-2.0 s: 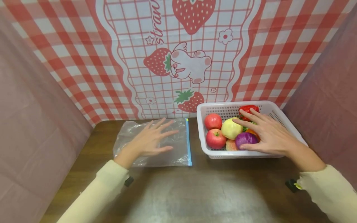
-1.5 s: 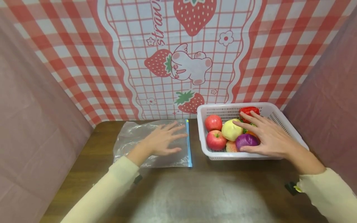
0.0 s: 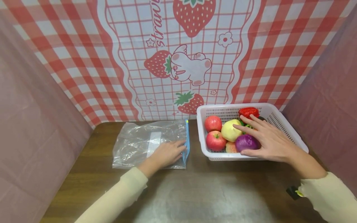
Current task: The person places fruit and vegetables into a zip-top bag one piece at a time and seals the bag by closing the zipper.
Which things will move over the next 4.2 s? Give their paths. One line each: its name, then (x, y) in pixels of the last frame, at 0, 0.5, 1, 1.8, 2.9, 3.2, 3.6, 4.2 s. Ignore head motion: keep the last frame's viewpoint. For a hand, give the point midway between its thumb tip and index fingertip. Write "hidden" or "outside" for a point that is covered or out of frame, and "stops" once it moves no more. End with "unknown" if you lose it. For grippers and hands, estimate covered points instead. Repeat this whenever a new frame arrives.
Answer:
clear zip-top bag with blue zipper: (151, 145) (151, 144) (148, 144) (143, 147) (154, 162) (155, 164) (157, 165) (159, 165)
left hand: (187, 152) (187, 146) (184, 140) (182, 136) (186, 141) (188, 142) (189, 143) (193, 146)
right hand: (240, 139) (241, 139) (240, 139) (237, 139) (221, 143) (216, 144) (209, 146) (203, 147)

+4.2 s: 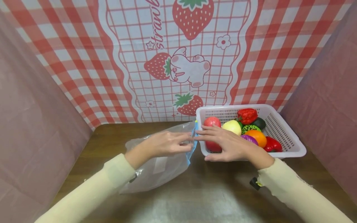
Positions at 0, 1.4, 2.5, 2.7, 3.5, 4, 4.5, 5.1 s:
clear zip-top bag with blue zipper: (161, 162) (165, 163) (163, 166) (163, 163) (167, 158) stops
left hand: (193, 146) (175, 143) (180, 140) (173, 135) (177, 137) (179, 140) stops
right hand: (202, 147) (212, 145) (210, 147) (214, 146) (215, 145) (226, 141) (232, 136) (241, 146)

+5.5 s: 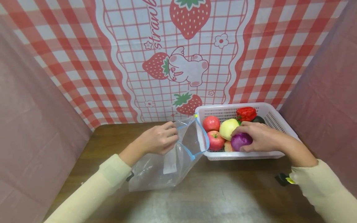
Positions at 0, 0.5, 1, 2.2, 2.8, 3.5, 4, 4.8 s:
purple onion: (242, 141) (232, 136) (216, 133) (189, 139) (187, 141) (186, 142) stops
pale yellow pear: (228, 129) (228, 129) (228, 129) (220, 124) (218, 123) (219, 124) (222, 124) (204, 137)
left hand: (179, 140) (181, 140) (187, 138) stops
right hand: (238, 144) (229, 138) (214, 134) (218, 124) (217, 124) (219, 124) (221, 124) (206, 139)

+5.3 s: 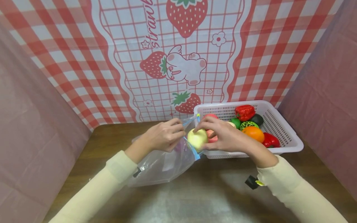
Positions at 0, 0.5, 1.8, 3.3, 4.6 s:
pale yellow pear: (197, 139) (168, 157) stops
red apple: (213, 137) (213, 137) (214, 139) (213, 137) (202, 134)
right hand: (202, 140) (206, 134) (213, 137) (211, 136) (206, 136)

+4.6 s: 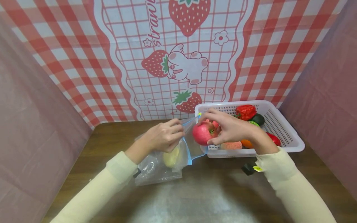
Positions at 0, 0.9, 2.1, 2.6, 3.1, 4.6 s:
pale yellow pear: (171, 157) (171, 157) (161, 161) (162, 161) (160, 160) (158, 162)
red apple: (204, 133) (190, 137) (176, 147) stops
right hand: (207, 135) (201, 136) (208, 125) stops

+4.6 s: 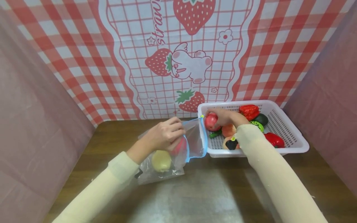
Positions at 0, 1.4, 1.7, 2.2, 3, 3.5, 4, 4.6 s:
red pomegranate: (212, 121) (214, 116) (211, 120) (203, 131) (181, 151) stops
right hand: (211, 122) (214, 117) (212, 121) (203, 135) (202, 137) (212, 130) (217, 124) (223, 124)

